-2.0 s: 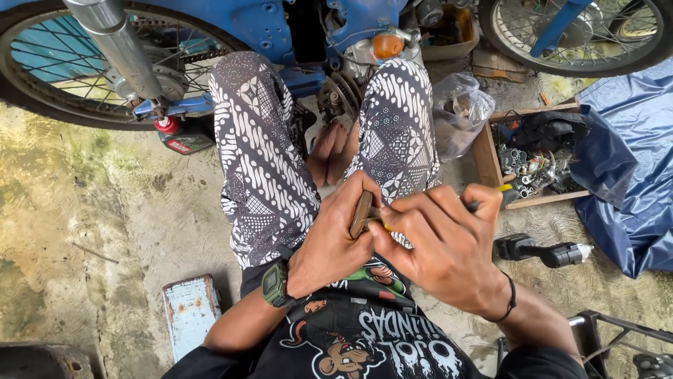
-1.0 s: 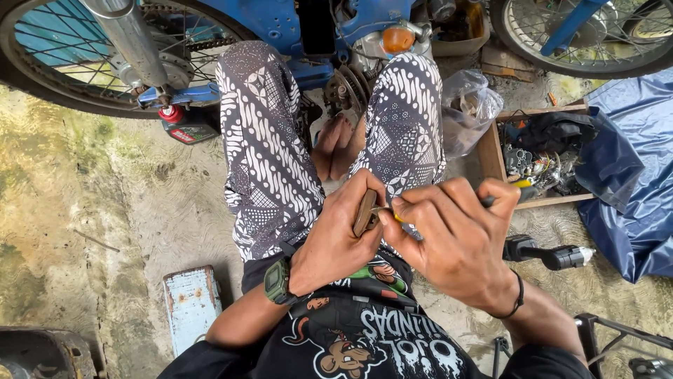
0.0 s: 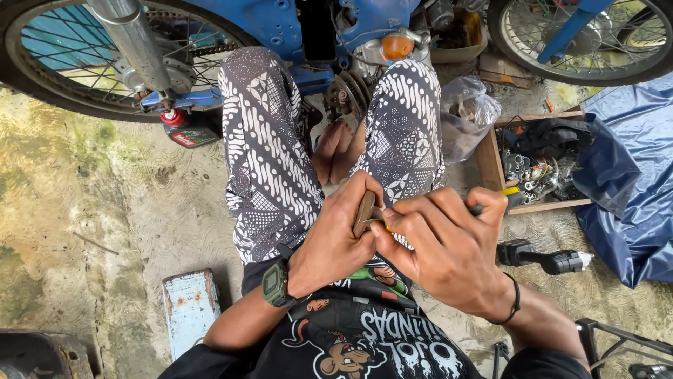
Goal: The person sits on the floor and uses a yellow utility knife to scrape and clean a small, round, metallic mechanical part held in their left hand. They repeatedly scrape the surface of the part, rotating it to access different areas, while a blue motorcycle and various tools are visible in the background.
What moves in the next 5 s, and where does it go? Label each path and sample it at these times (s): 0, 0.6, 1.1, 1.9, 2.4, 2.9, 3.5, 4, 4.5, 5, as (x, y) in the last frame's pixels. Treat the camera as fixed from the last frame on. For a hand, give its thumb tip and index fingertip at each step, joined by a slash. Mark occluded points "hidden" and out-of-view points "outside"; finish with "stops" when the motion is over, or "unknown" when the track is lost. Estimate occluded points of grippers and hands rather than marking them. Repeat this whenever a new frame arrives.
right hand: (365, 221)/(397, 226) (378, 209)/(406, 219) (378, 214)/(404, 219) (378, 218)/(409, 228) (378, 218)/(406, 227) (375, 220)/(402, 231) (371, 220)/(401, 227) stops

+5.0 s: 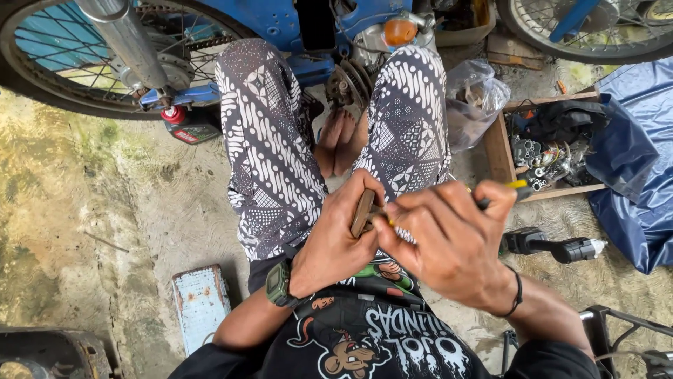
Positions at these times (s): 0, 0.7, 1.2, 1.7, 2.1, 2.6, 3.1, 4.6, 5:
round rusty metal part: (363, 213) (357, 213) (355, 212) (349, 215) (354, 213) (356, 213) (349, 215) (362, 212) (360, 211)
yellow utility knife: (456, 204) (448, 211) (440, 211) (444, 208) (449, 202) (442, 206) (442, 203) (452, 194) (450, 198)
left hand: (391, 213)/(378, 211) (391, 221)/(375, 211) (385, 216)/(369, 209) (371, 213)/(367, 212) (373, 214)/(374, 207) (383, 211)/(371, 210) (367, 215)/(369, 210) (384, 209)/(378, 207) (377, 213)/(377, 205)

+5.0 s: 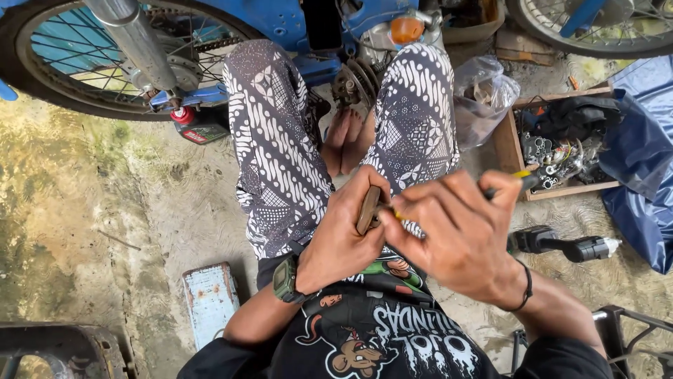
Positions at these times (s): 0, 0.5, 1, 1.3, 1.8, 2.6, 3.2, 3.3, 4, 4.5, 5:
round rusty metal part: (369, 210) (367, 207) (364, 203) stops
yellow utility knife: (461, 196) (461, 200) (455, 198) (455, 196) (453, 199) (451, 198) (450, 197) (450, 192) (452, 194) (450, 191) (447, 190)
left hand: (386, 211)/(386, 203) (395, 206)/(383, 201) (390, 203)/(378, 200) (386, 201)/(377, 198) (385, 203)/(377, 196) (382, 204)/(373, 198) (378, 204)/(371, 197) (377, 201)/(371, 198) (378, 201)/(370, 198) (368, 201)/(368, 194) (373, 197)/(370, 194)
right hand: (378, 211)/(408, 212) (374, 214)/(406, 215) (369, 212)/(400, 217) (370, 208)/(400, 211) (366, 213)/(394, 215) (366, 210)/(399, 219) (365, 208)/(400, 220) (367, 204)/(400, 212) (369, 204)/(402, 214) (363, 205)/(395, 210) (364, 202)/(395, 207)

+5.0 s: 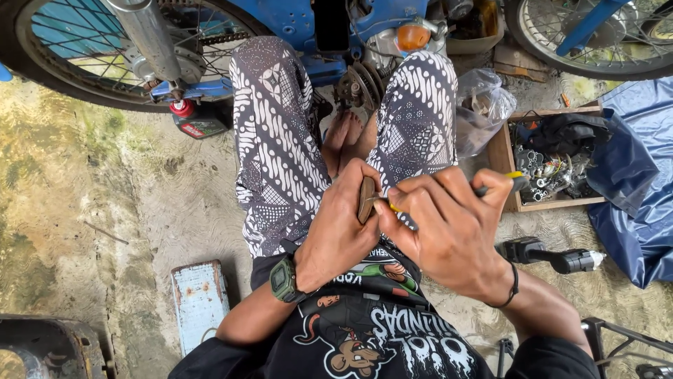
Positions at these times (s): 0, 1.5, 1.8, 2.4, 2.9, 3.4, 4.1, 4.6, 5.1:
round rusty metal part: (367, 200) (368, 207) (368, 208) (352, 197) (353, 181) (356, 166) (355, 194) (356, 202) (356, 213)
yellow utility knife: (455, 194) (455, 192) (456, 190) (424, 193) (432, 183) (432, 181) (410, 192) (408, 197) (416, 196)
left hand: (380, 198)/(377, 195) (386, 201)/(380, 199) (386, 203)/(381, 201) (378, 203)/(373, 183) (369, 186)/(372, 158) (346, 168)/(367, 143) (340, 163)/(361, 169) (344, 168)/(368, 185) (348, 177)/(368, 198)
right hand: (373, 202)/(403, 208) (384, 198)/(408, 206) (385, 195)/(409, 198) (391, 187)/(402, 189) (415, 175)/(418, 173) (423, 171)/(417, 167) (381, 190)/(389, 185) (364, 204)/(378, 195) (380, 192)/(390, 205)

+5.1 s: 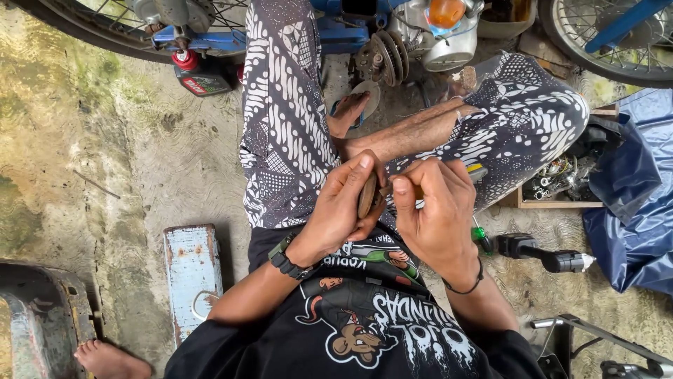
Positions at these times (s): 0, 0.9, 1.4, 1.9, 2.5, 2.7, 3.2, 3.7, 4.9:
yellow utility knife: (436, 184) (450, 186) (455, 187) (458, 187) (457, 186) (459, 187) (458, 184) (457, 186) (449, 184)
left hand: (365, 156)/(383, 180) (373, 160)/(389, 193) (378, 156)/(388, 191) (379, 156)/(393, 189) (377, 153)/(391, 188) (379, 153)/(394, 192) (377, 151)/(390, 190) (373, 148)/(391, 186) (371, 144)/(386, 183)
right hand: (400, 176)/(406, 190) (386, 176)/(416, 203) (391, 176)/(420, 204) (390, 182)/(422, 209) (389, 179)/(420, 207) (390, 183)/(420, 210) (390, 179)/(419, 206) (388, 182)/(417, 207) (388, 175)/(413, 204)

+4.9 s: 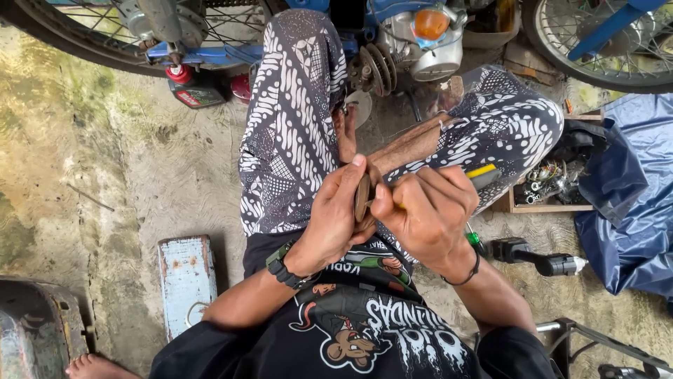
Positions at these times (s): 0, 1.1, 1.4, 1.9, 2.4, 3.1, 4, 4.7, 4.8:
round rusty metal part: (363, 198) (363, 195) (364, 197) (361, 194) (361, 195) (352, 193) (338, 181) (351, 193) (352, 195)
yellow utility knife: (435, 192) (436, 189) (439, 188) (436, 187) (437, 185) (434, 39) (453, 23) (412, 203) (411, 202)
left hand: (360, 154)/(376, 192) (356, 153)/(375, 186) (358, 155)/(375, 188) (355, 153)/(373, 187) (357, 150)/(369, 191) (347, 153)/(366, 182) (332, 155)/(349, 162) (347, 161)/(362, 171) (351, 164)/(362, 174)
right hand: (377, 184)/(402, 212) (377, 182)/(403, 210) (376, 179)/(402, 208) (371, 178)/(399, 209) (369, 180)/(399, 206) (395, 26)/(386, 27) (452, 2)/outside (367, 205)/(375, 193) (363, 204)/(373, 196)

